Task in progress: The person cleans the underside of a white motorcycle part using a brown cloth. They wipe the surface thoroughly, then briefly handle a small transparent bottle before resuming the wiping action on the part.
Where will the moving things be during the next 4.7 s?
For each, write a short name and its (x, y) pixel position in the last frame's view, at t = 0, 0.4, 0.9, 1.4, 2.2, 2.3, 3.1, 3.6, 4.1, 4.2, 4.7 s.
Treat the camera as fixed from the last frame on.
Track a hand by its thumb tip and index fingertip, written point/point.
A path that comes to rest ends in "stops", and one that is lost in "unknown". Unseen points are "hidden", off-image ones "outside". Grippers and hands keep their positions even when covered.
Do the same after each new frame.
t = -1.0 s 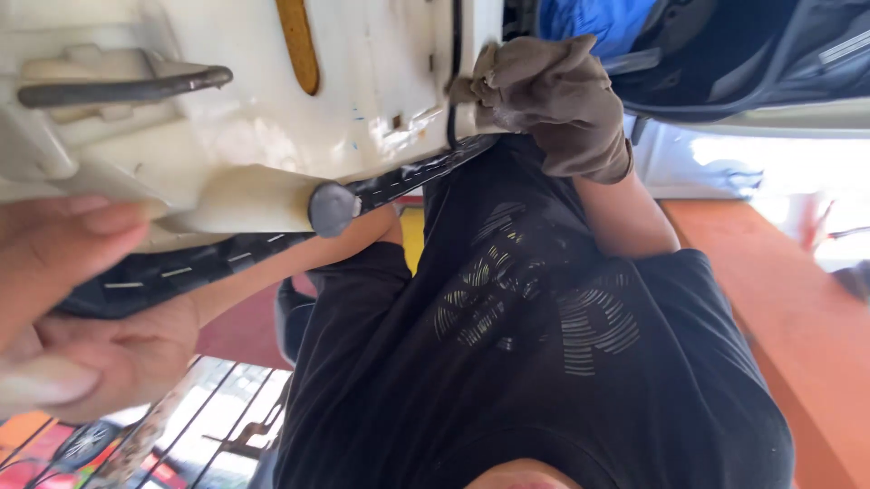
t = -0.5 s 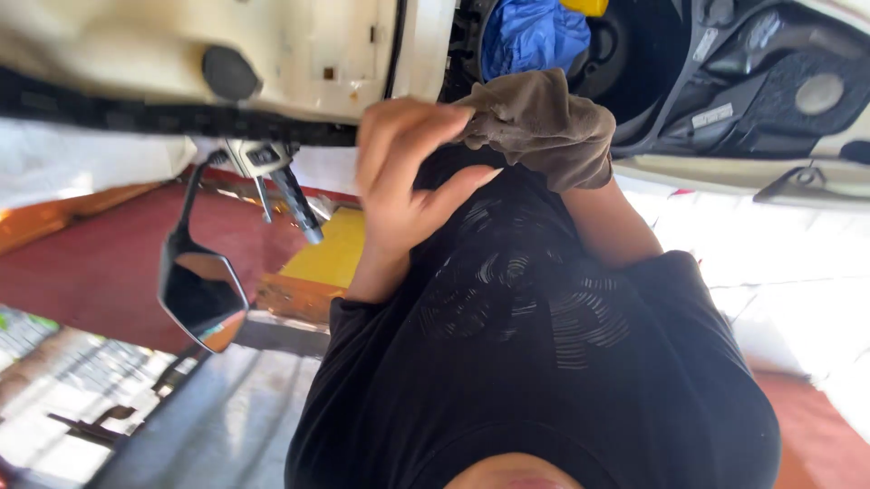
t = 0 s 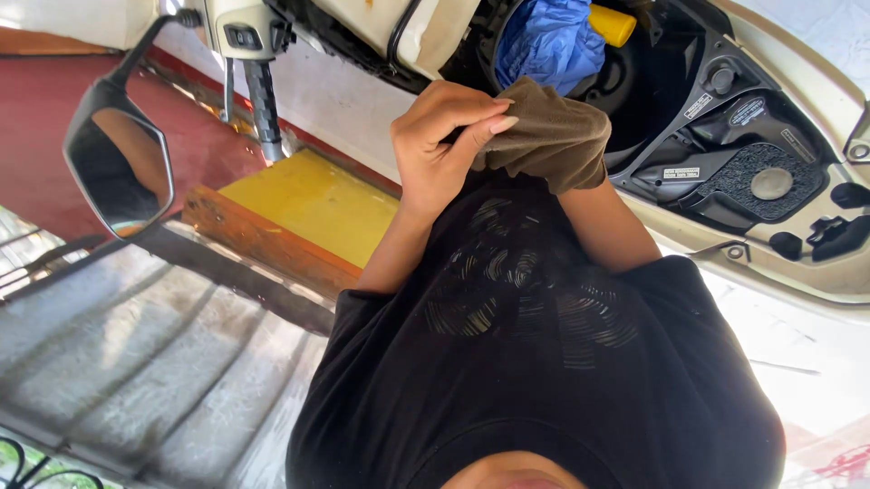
brown cloth: (548, 132) (524, 133) (530, 130) (512, 137) (512, 127) (516, 130) (551, 130) (545, 138) (550, 127) stops
left hand: (506, 119)/(501, 104) (420, 112)/(429, 118) (463, 116)/(460, 109) (428, 110)/(437, 118) (422, 116)/(425, 115) (419, 111)/(426, 112) (473, 123)/(463, 111) (451, 115)/(445, 110) (464, 126)/(445, 114) (471, 136)/(451, 117) (477, 131)/(457, 116)
right hand: (550, 27)/(540, 34) (511, 141)/(515, 111) (499, 138)/(514, 104) (481, 137)/(496, 107) (491, 142)/(479, 109) (497, 140)/(482, 111) (508, 129)/(479, 113) (525, 139)/(501, 121) (568, 169)/(553, 152) (572, 173)/(561, 154) (591, 178)/(589, 155)

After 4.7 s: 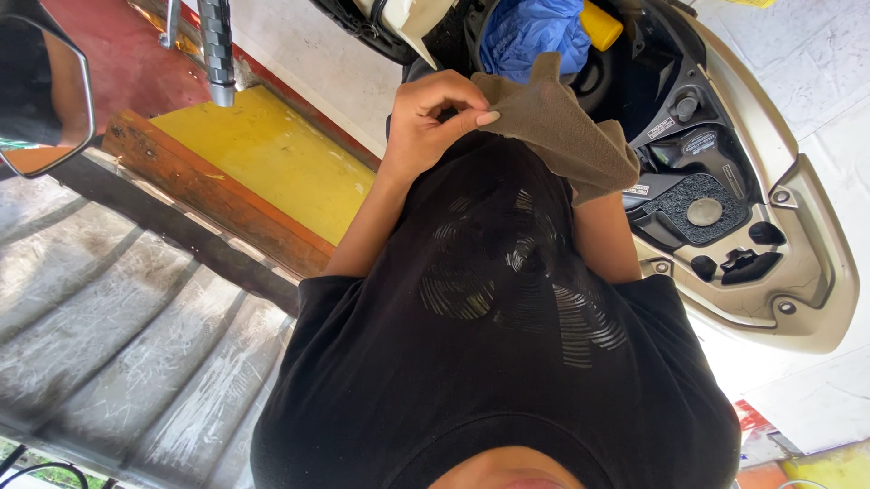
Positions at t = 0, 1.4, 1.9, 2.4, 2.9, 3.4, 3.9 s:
brown cloth: (560, 128) (561, 17) (529, 42) (587, 8) (576, 21) (601, 26) (548, 11)
motorcycle seat with white underside: (394, 19) hidden hidden outside outside outside outside
right hand: (572, 191)/(579, 169) outside outside outside outside outside outside

